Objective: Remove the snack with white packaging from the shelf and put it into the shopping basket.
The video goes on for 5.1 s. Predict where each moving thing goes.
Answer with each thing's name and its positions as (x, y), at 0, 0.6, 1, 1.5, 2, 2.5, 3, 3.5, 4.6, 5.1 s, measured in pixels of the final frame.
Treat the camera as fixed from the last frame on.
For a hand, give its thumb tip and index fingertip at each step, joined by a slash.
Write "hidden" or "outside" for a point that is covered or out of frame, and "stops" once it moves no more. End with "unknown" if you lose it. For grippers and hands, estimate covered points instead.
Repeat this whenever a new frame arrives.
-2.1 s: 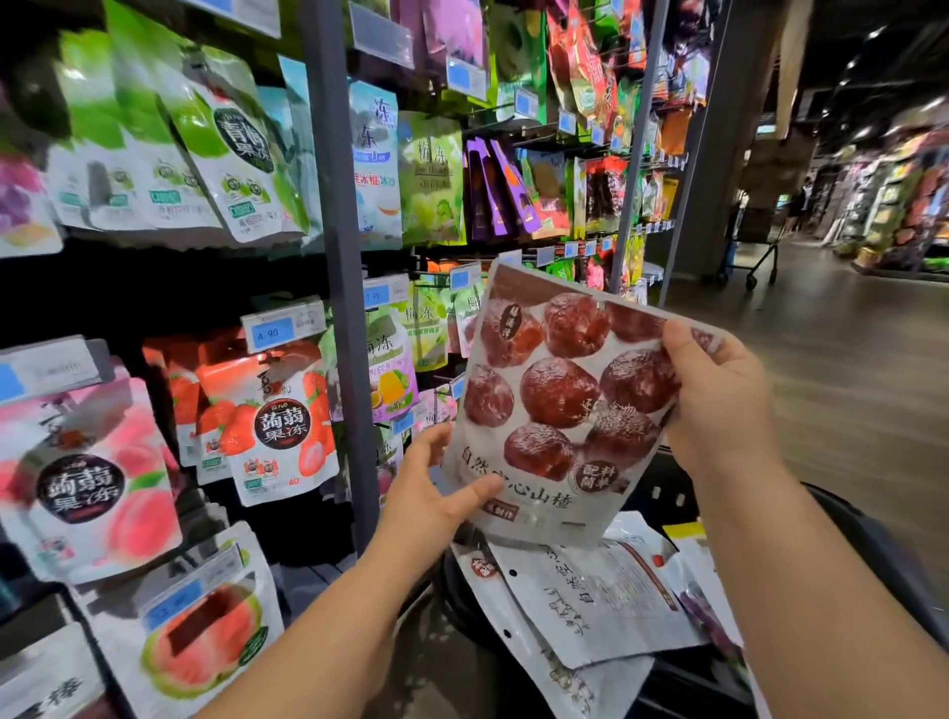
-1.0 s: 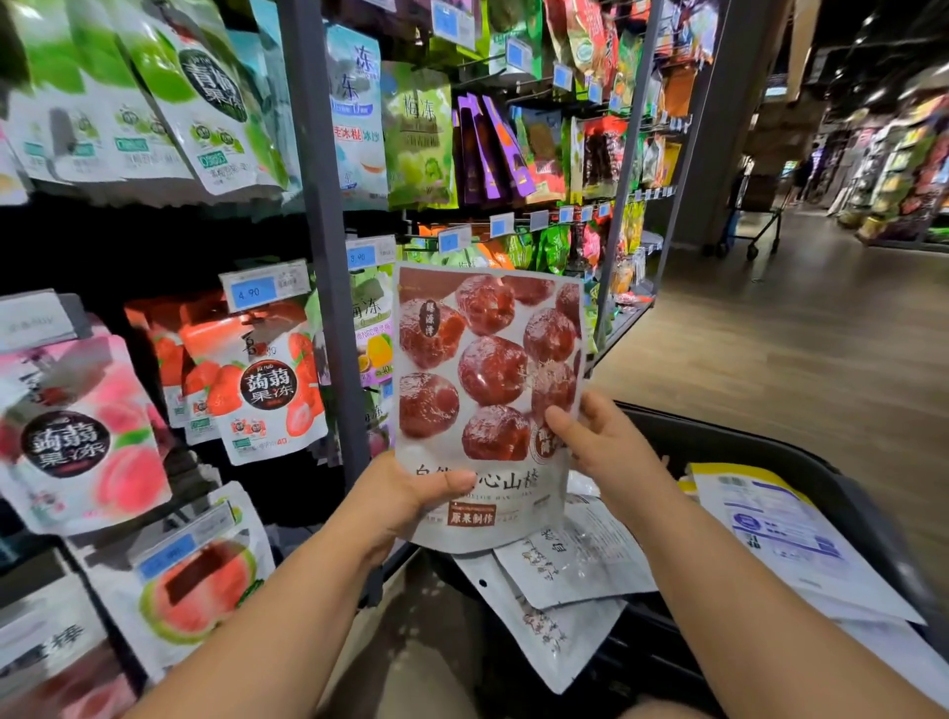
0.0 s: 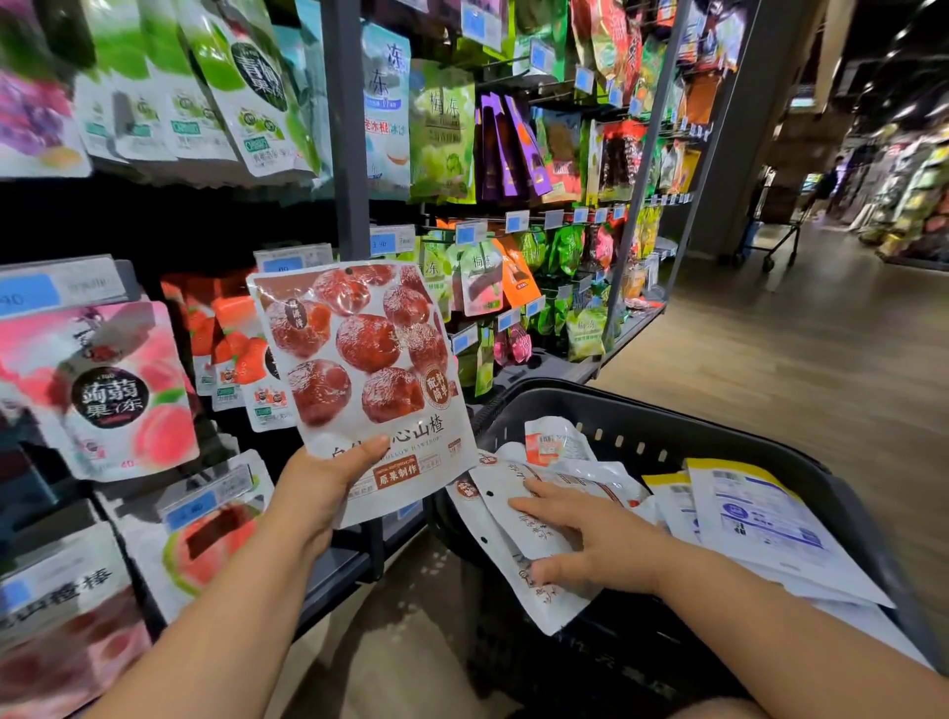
white hawthorn snack pouch: (365, 385) (354, 383) (363, 380) (377, 383) (379, 390) (351, 380) (115, 356) outside hidden hidden
white hawthorn snack pouch: (531, 507) (554, 469) (613, 414) (584, 414) (567, 413) (506, 368) (291, 334) (122, 285) outside outside
left hand: (388, 444)/(377, 416) (377, 446)/(367, 417) (383, 444)/(374, 413) (395, 447)/(380, 414) (398, 454)/(384, 421) (384, 454)/(369, 419) (208, 423)/(203, 394) (14, 391)/(7, 368) unknown
right hand: (524, 573)/(505, 495) (564, 460)/(534, 453) (754, 330)/(705, 332) (709, 334)/(667, 330) (573, 494)/(569, 445) (526, 432)/(530, 408) (359, 390)/(364, 360) (199, 374)/(233, 320) outside outside

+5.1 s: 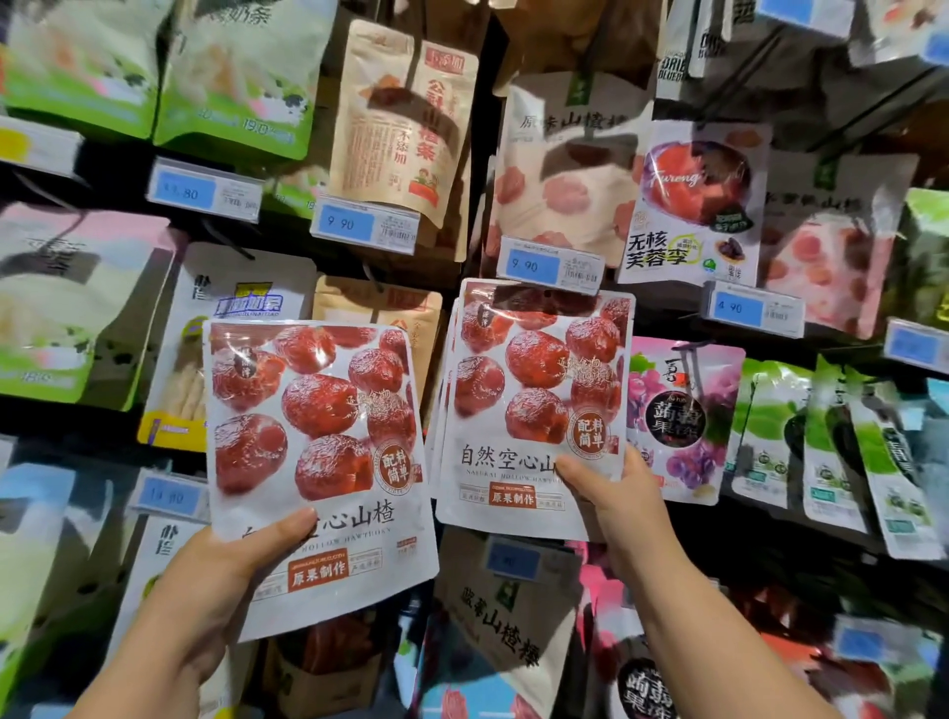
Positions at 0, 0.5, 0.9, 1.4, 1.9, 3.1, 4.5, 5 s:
white hawthorn snack pouch: (320, 470) (294, 461) (303, 462) (313, 464) (371, 470) (535, 408) (517, 403) (516, 402)
left hand: (317, 528)/(326, 497) (310, 524)/(308, 489) (323, 528)/(318, 486) (331, 535)/(325, 492) (380, 526)/(377, 499) (525, 447)/(484, 422) (497, 426)/(470, 389) (588, 505)/(560, 456)
right hand: (555, 465)/(570, 438) (545, 461)/(563, 436) (549, 462)/(563, 434) (545, 438)/(555, 433) (532, 455)/(552, 446) (553, 461)/(600, 394) (541, 440)/(579, 394) (649, 507)/(671, 466)

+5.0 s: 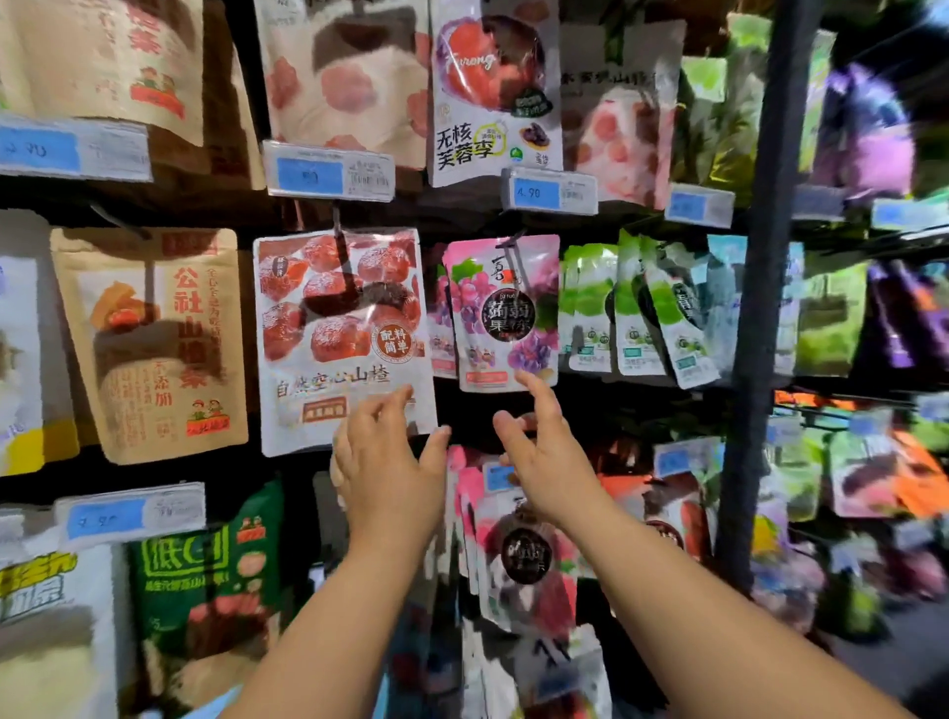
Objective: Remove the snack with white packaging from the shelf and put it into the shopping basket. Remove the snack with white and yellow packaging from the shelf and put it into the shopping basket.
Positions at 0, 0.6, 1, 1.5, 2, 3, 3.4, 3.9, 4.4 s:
left hand: (436, 423)/(403, 383) (873, 714)/(848, 686) outside outside outside outside outside outside outside
right hand: (495, 409)/(513, 366) (882, 645)/(862, 615) outside outside outside outside outside outside outside

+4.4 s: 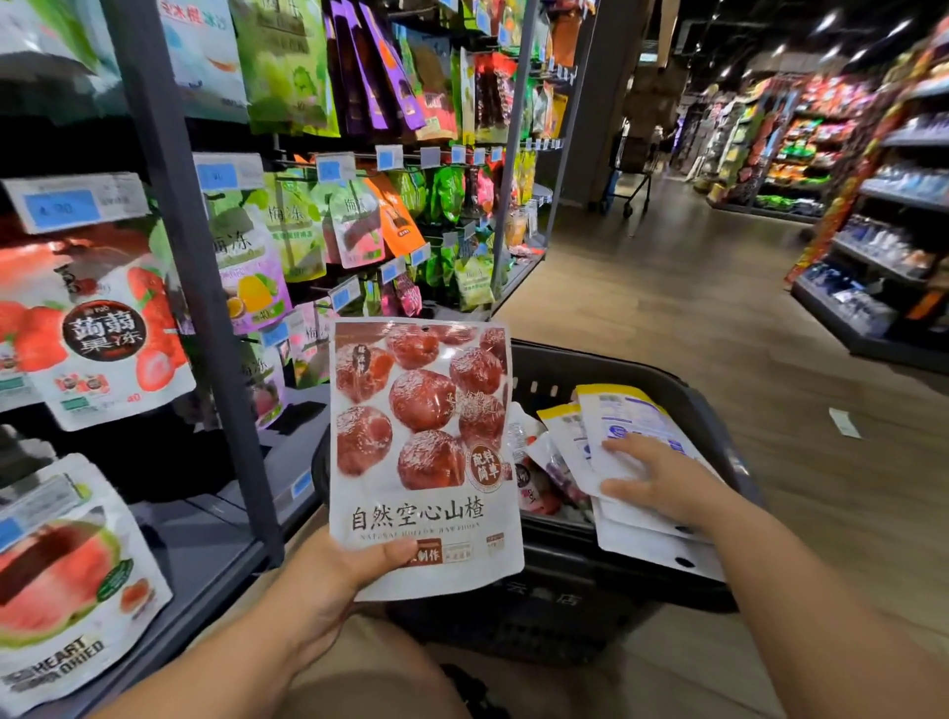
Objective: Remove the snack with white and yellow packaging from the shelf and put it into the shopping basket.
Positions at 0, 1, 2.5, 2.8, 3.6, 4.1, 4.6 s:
white hawthorn snack pouch: (424, 452) (409, 450) (338, 438) (338, 440) (338, 438) (311, 416) (283, 384)
white and yellow milk stick pouch: (641, 437) (612, 405) (492, 357) (514, 369) (518, 420) (470, 386) (479, 391)
left hand: (430, 569)/(425, 519) (414, 564)/(409, 508) (372, 573)/(364, 496) (377, 556)/(366, 502) (375, 551)/(363, 497) (343, 527)/(332, 475) (329, 481)/(300, 440)
right hand: (596, 483)/(599, 443) (617, 408)/(611, 421) (497, 312)/(514, 293) (570, 361)/(542, 269) (588, 401)/(582, 353) (518, 321)/(516, 322) (540, 363)/(547, 349)

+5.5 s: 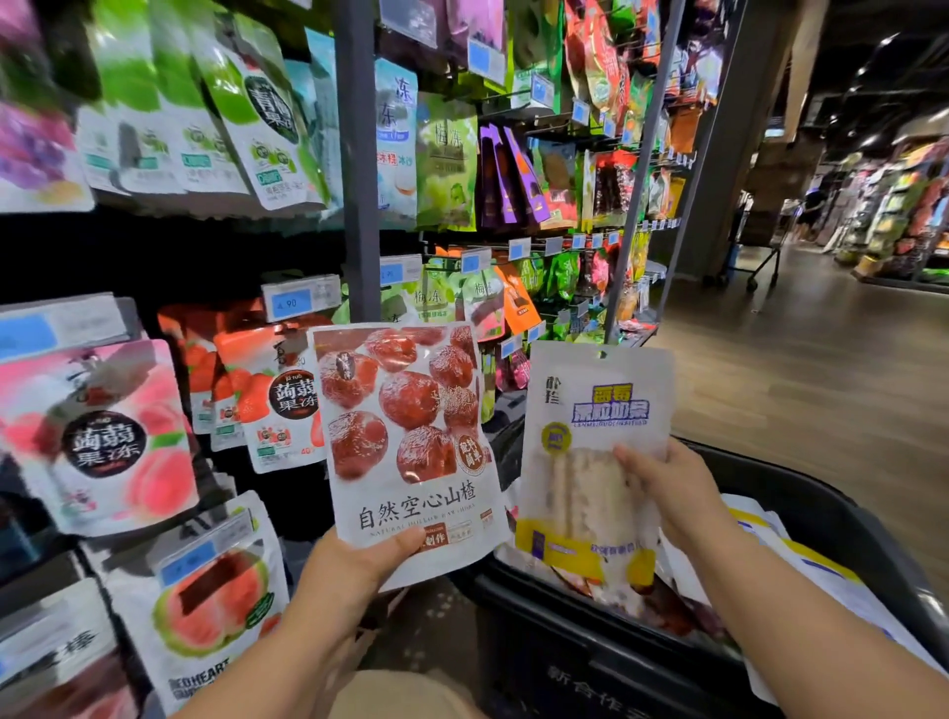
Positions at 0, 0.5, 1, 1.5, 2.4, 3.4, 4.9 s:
white hawthorn snack pouch: (408, 448) (325, 398) (92, 386) outside outside hidden outside
white and yellow milk stick pouch: (593, 460) (468, 383) (260, 373) outside outside outside hidden
left hand: (442, 548)/(413, 504) (365, 492)/(336, 484) (170, 496)/(126, 515) outside unknown
right hand: (611, 450)/(612, 440) (493, 364)/(487, 349) (285, 341)/(281, 321) outside outside outside outside

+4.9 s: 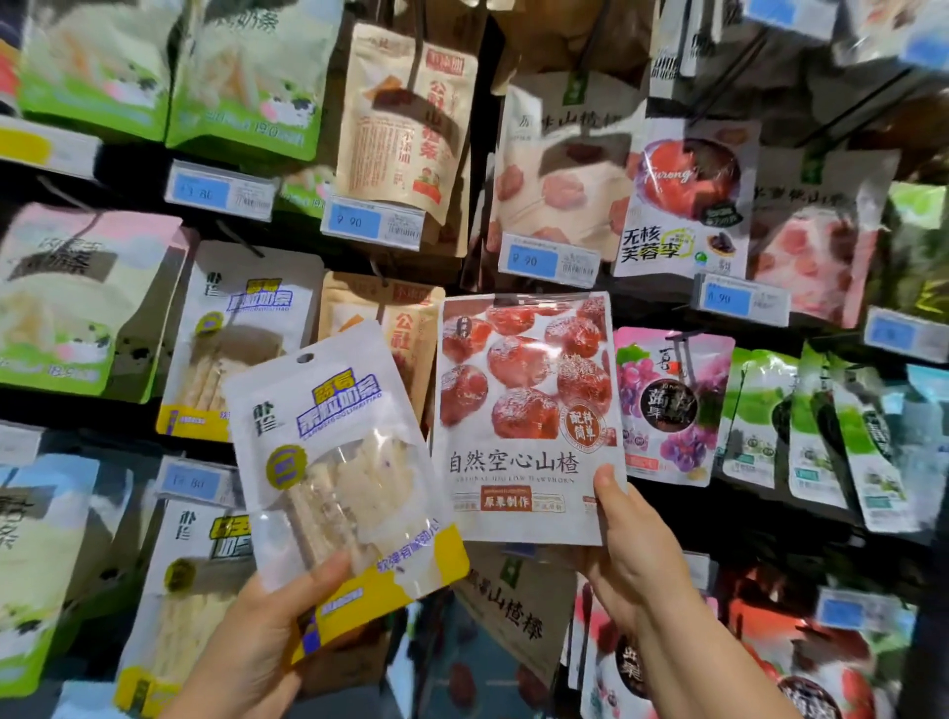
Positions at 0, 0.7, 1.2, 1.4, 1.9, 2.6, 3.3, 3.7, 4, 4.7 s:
white hawthorn snack pouch: (526, 418) (535, 396) (535, 397) (532, 400) (537, 394) stops
white and yellow milk stick pouch: (344, 482) (336, 481) (336, 481) (339, 480) (356, 478) (285, 442) (219, 344) (197, 340) (192, 331) (238, 340)
left hand: (353, 562)/(363, 508) (351, 560)/(347, 498) (365, 563)/(347, 501) (351, 565)/(350, 503) (365, 562)/(369, 510) (269, 524)/(283, 483) (179, 398)/(168, 384) (153, 397)/(137, 368) (155, 383)/(137, 349) (209, 385)/(169, 341)
right hand: (598, 464)/(564, 453) (599, 446)/(573, 433) (600, 442)/(573, 438) (593, 439)/(566, 441) (593, 453)/(623, 454) (310, 493)/(332, 442) (229, 403)/(267, 354) (217, 402)/(244, 351) (212, 389)/(236, 341) (245, 389)/(272, 368)

